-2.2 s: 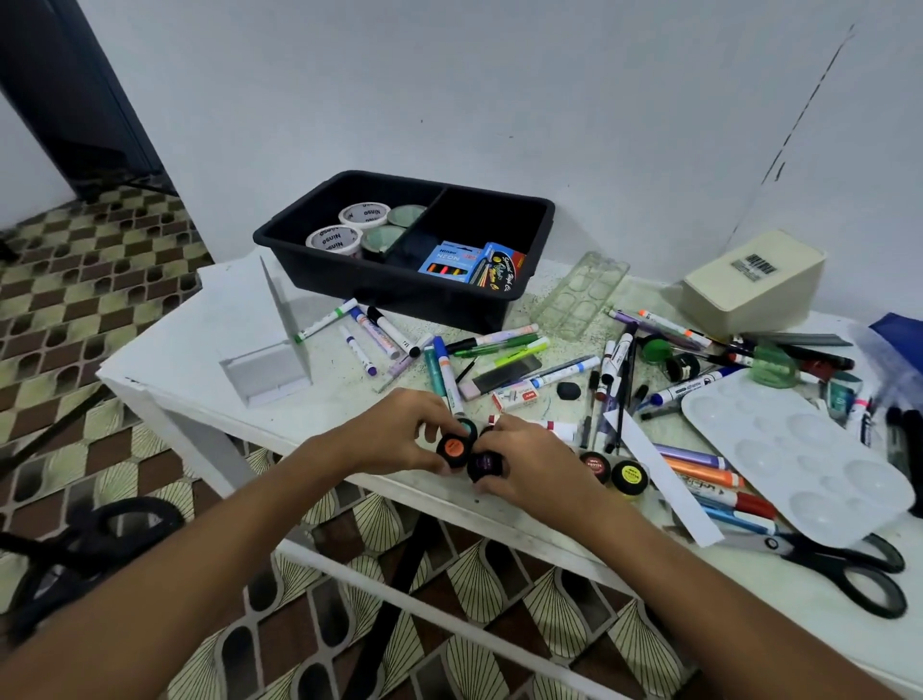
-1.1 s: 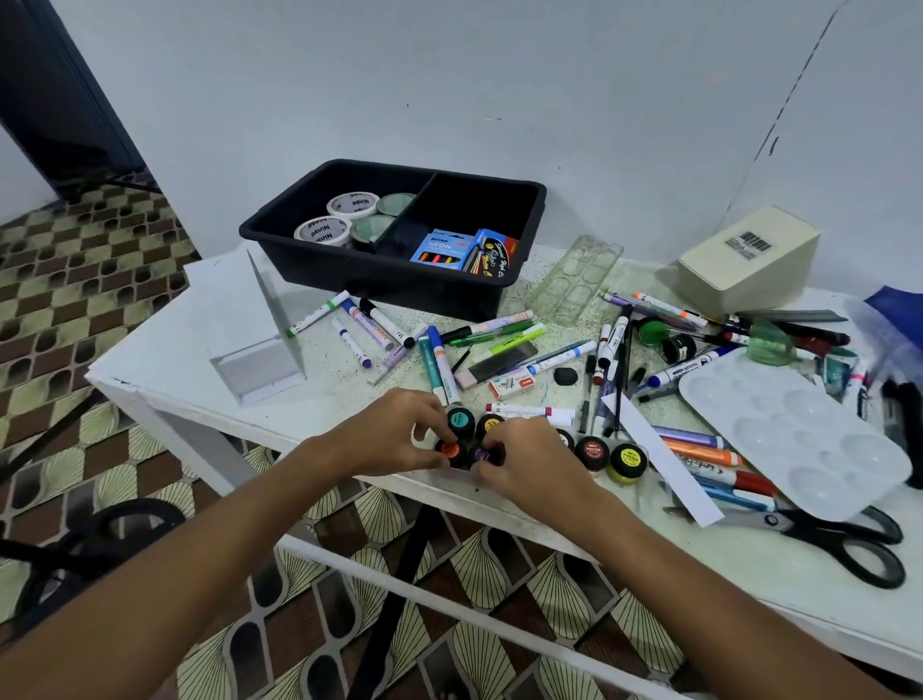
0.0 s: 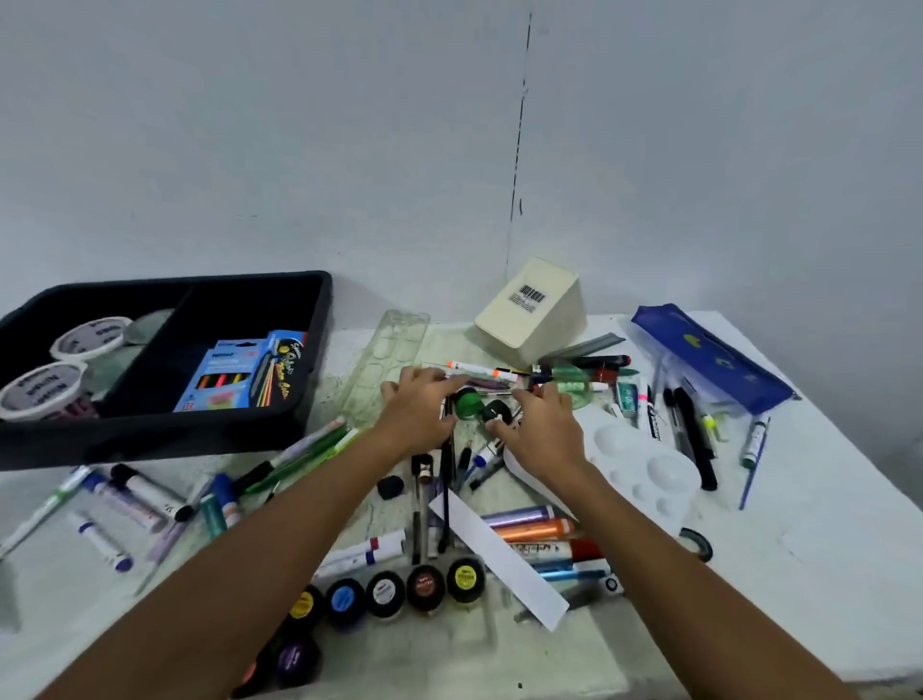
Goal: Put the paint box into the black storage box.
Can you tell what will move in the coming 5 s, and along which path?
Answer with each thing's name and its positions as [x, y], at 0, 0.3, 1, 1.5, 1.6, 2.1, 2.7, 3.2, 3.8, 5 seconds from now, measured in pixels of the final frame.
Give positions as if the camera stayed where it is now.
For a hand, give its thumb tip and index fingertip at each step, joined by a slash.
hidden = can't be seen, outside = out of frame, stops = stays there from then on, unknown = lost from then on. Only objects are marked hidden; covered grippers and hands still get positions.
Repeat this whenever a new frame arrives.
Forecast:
green paint jar: [467, 403] [465, 404] [421, 455] [347, 623] [339, 636] [333, 643] [341, 653] stops
black paint jar: [498, 413] [496, 412] [467, 447] [410, 593] [396, 609] [388, 636] stops
left hand: [456, 412]/[467, 368] [462, 413]/[473, 378] [423, 480]/[426, 439] [363, 668]/[363, 592] [359, 691]/[359, 605] [357, 686]/[346, 612] [341, 670]/[337, 629] [348, 651]/[335, 636] [501, 427]/[497, 408] [538, 369]/[524, 360]
right hand: [489, 415]/[516, 393] [491, 413]/[510, 403] [451, 469]/[480, 451] [393, 632]/[379, 569] [389, 642]/[369, 585] [369, 657]/[370, 618] [374, 651]/[388, 639] [377, 651]/[394, 641] [587, 440]/[585, 430] [605, 368]/[597, 347]

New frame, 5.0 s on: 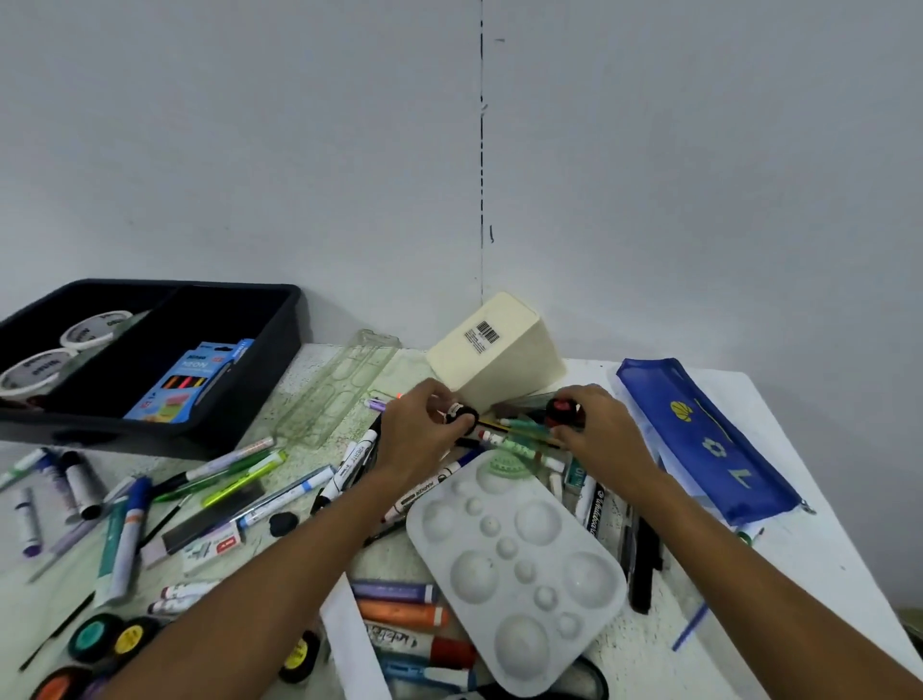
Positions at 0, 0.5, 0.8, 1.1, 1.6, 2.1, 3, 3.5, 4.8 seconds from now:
dark blue paint jar: [461, 417] [329, 452] [240, 557] [227, 666] [231, 698] outside [231, 699] stops
red paint jar: [564, 413] [415, 458] [315, 561] [285, 658] [282, 690] outside stops
clear plastic paint box lid: [337, 387] [337, 387] [337, 387] [337, 387] [337, 387] [337, 387] [337, 387] [337, 387] [309, 392]
left hand: [470, 419]/[454, 408] [305, 443]/[331, 433] [230, 583]/[247, 534] outside/[240, 648] outside/[248, 672] outside/[235, 699] outside/[209, 637] [211, 594]/[241, 526] [220, 386]/[254, 395]
right hand: [555, 429]/[551, 402] [403, 487]/[401, 440] [285, 603]/[291, 544] outside/[254, 639] outside/[253, 670] outside/[259, 686] outside/[246, 697] [278, 615]/[276, 594] [323, 428]/[285, 352]

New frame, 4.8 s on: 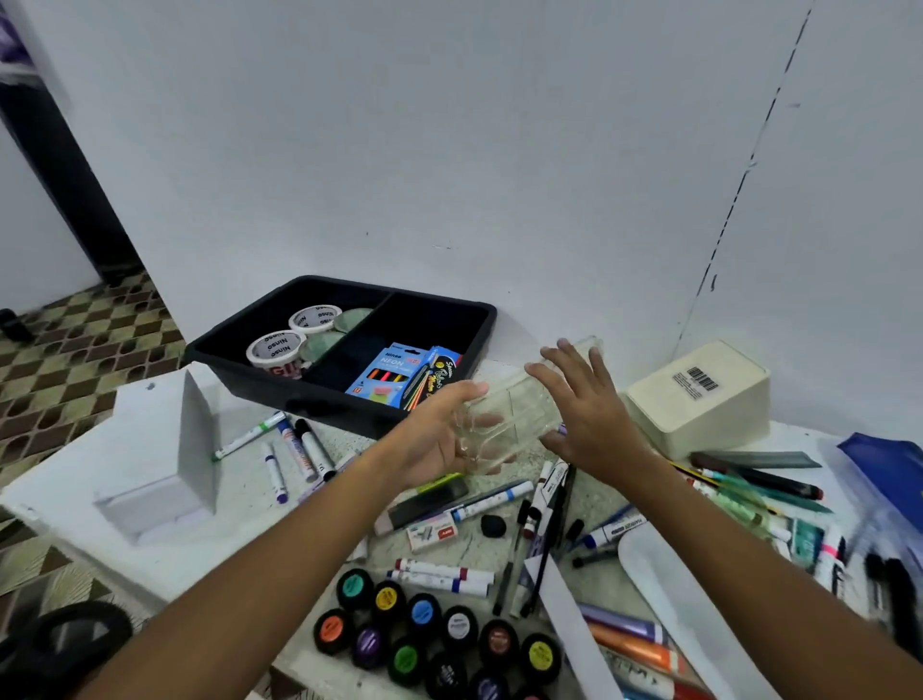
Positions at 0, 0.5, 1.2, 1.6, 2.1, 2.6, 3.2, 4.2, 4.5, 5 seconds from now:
green paint jar: [407, 661] [407, 661] [407, 661] [407, 661] [407, 661] [407, 661] [407, 661] [407, 661] [407, 661] [402, 493]
black paint jar: [447, 675] [447, 675] [447, 675] [447, 675] [447, 675] [447, 675] [447, 675] [447, 675] [447, 675] [441, 464]
dark blue paint jar: [489, 688] [489, 688] [489, 688] [489, 688] [489, 688] [489, 688] [489, 688] [489, 688] [489, 688] [475, 445]
clear plastic paint box lid: [522, 407] [426, 510] [401, 636] [403, 640] [410, 635] [417, 637] [417, 630] [422, 649] [433, 642] [427, 459]
clear paint box with jars: [433, 649] [433, 649] [433, 649] [433, 649] [433, 649] [433, 649] [433, 649] [421, 657] [431, 651] [422, 471]
left hand: [495, 390]/[492, 402] [414, 568]/[424, 463] [380, 688]/[409, 573] [372, 694]/[405, 578] [374, 687]/[408, 574] [354, 665]/[376, 548] [324, 627]/[316, 578] outside/[411, 580] outside/[427, 582] [430, 518]/[397, 427]
right hand: [544, 444]/[531, 368] [428, 565]/[452, 455] outside/[437, 584] outside/[436, 585] [425, 653]/[457, 588] [530, 658]/[549, 639] [505, 685]/[568, 686] outside/[478, 601] outside/[477, 587] [458, 473]/[497, 401]

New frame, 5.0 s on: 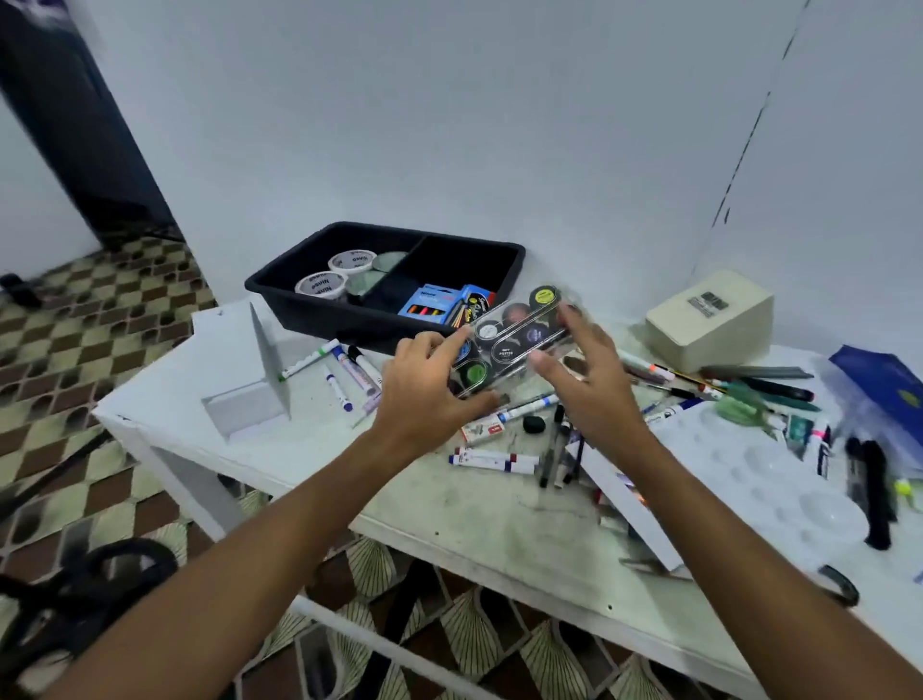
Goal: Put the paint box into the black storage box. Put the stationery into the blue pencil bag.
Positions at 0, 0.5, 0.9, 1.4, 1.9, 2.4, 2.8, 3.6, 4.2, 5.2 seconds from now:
green paint jar: [475, 374] [432, 269] [417, 244] hidden hidden hidden hidden hidden hidden hidden
dark blue paint jar: [535, 333] [476, 247] hidden hidden hidden hidden hidden hidden hidden hidden
red paint jar: hidden [490, 228] [457, 215] [430, 250] [433, 261] [436, 261] hidden hidden hidden hidden
clear plastic paint box lid: [493, 348] [444, 266] [434, 255] [419, 280] [421, 287] [420, 284] hidden hidden hidden hidden
clear paint box with jars: [493, 354] [444, 271] [434, 259] [420, 283] [422, 291] stops
blue pencil bag: [884, 390] [884, 390] [884, 390] [884, 390] [884, 390] [884, 390] [884, 390] [884, 390] [895, 415] [622, 367]
left hand: [500, 391]/[462, 327] [453, 300]/[435, 258] [436, 288]/[428, 266] [416, 310]/[426, 284] [418, 316]/[426, 305] [423, 316]/[420, 309] [537, 309]/[545, 292] outside/[913, 384] outside/[897, 370] [576, 343]/[595, 326]
right hand: [525, 352]/[552, 299] [449, 265]/[485, 228] [440, 254]/[471, 215] [421, 282]/[438, 278] [436, 293]/[443, 295] [443, 298]/[443, 292] [583, 306]/[580, 294] outside outside [710, 341]/[706, 324]

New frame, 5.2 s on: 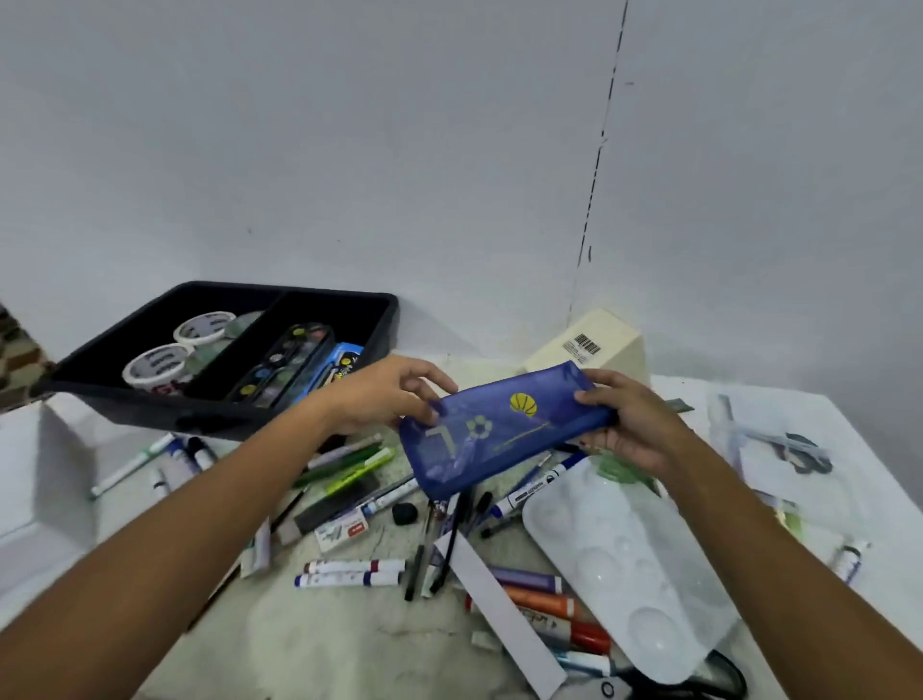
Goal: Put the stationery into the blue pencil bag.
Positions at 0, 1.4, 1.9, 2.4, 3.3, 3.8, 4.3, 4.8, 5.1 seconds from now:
blue pencil bag: [502, 426] [267, 514] [385, 459] [312, 477] [326, 469] [313, 462] [314, 469] [321, 478] [305, 482]
flat dark case with pink end: [329, 508] [329, 508] [329, 508] [329, 508] [329, 508] [329, 508] [354, 492] [410, 439] [447, 440]
left hand: [431, 420]/[452, 397] [160, 511]/[153, 511] [292, 464]/[282, 454] [211, 481]/[194, 480] [269, 471]/[279, 454] [256, 448]/[266, 446] [257, 455]/[266, 450] [264, 487]/[265, 474] [285, 518]/[283, 483]
right hand: [575, 400]/[571, 379] [342, 480]/[337, 462] [458, 424]/[449, 406] [387, 446]/[388, 436] [390, 453]/[382, 454] [365, 482]/[350, 467] [386, 480]/[386, 464] [431, 418]/[428, 398] [453, 387]/[453, 392]

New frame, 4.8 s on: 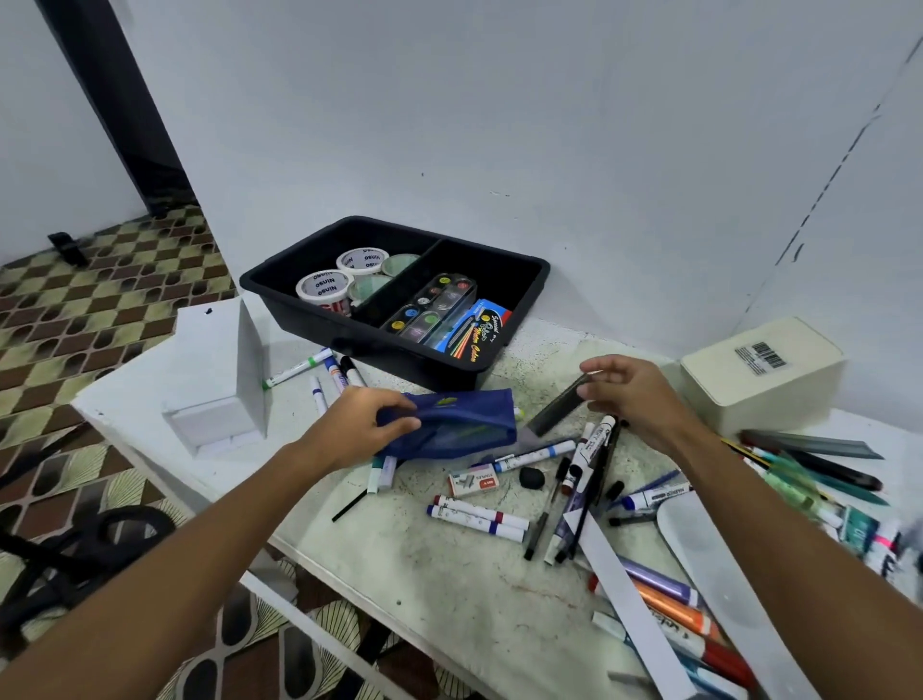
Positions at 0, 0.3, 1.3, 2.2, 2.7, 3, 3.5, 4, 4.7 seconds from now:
blue pencil bag: [450, 423] [436, 424] [418, 425] stops
flat dark case with pink end: [555, 410] [603, 421] [679, 502] outside outside [875, 581] [809, 525] [758, 498] [751, 488]
small black eraser: [532, 478] [532, 478] [666, 455] outside hidden hidden hidden hidden hidden
white marker with black cap: [594, 445] [594, 445] [594, 445] [594, 445] [594, 445] [594, 445] [601, 434] [598, 414] hidden
left hand: [415, 418]/[414, 407] [427, 451]/[428, 419] [670, 469]/[660, 433] [882, 555]/[865, 543] [799, 593]/[795, 563] [743, 533]/[739, 518] [613, 454]/[602, 435] [586, 426]/[594, 413] [637, 423]/[644, 408]
right hand: [580, 395]/[579, 374] [621, 368]/[617, 374] [694, 409]/[645, 424] [909, 544]/outside [890, 551]/[913, 563] [838, 526]/[858, 515] [757, 491]/[769, 476] [719, 462]/[721, 445] [730, 445]/[732, 432]

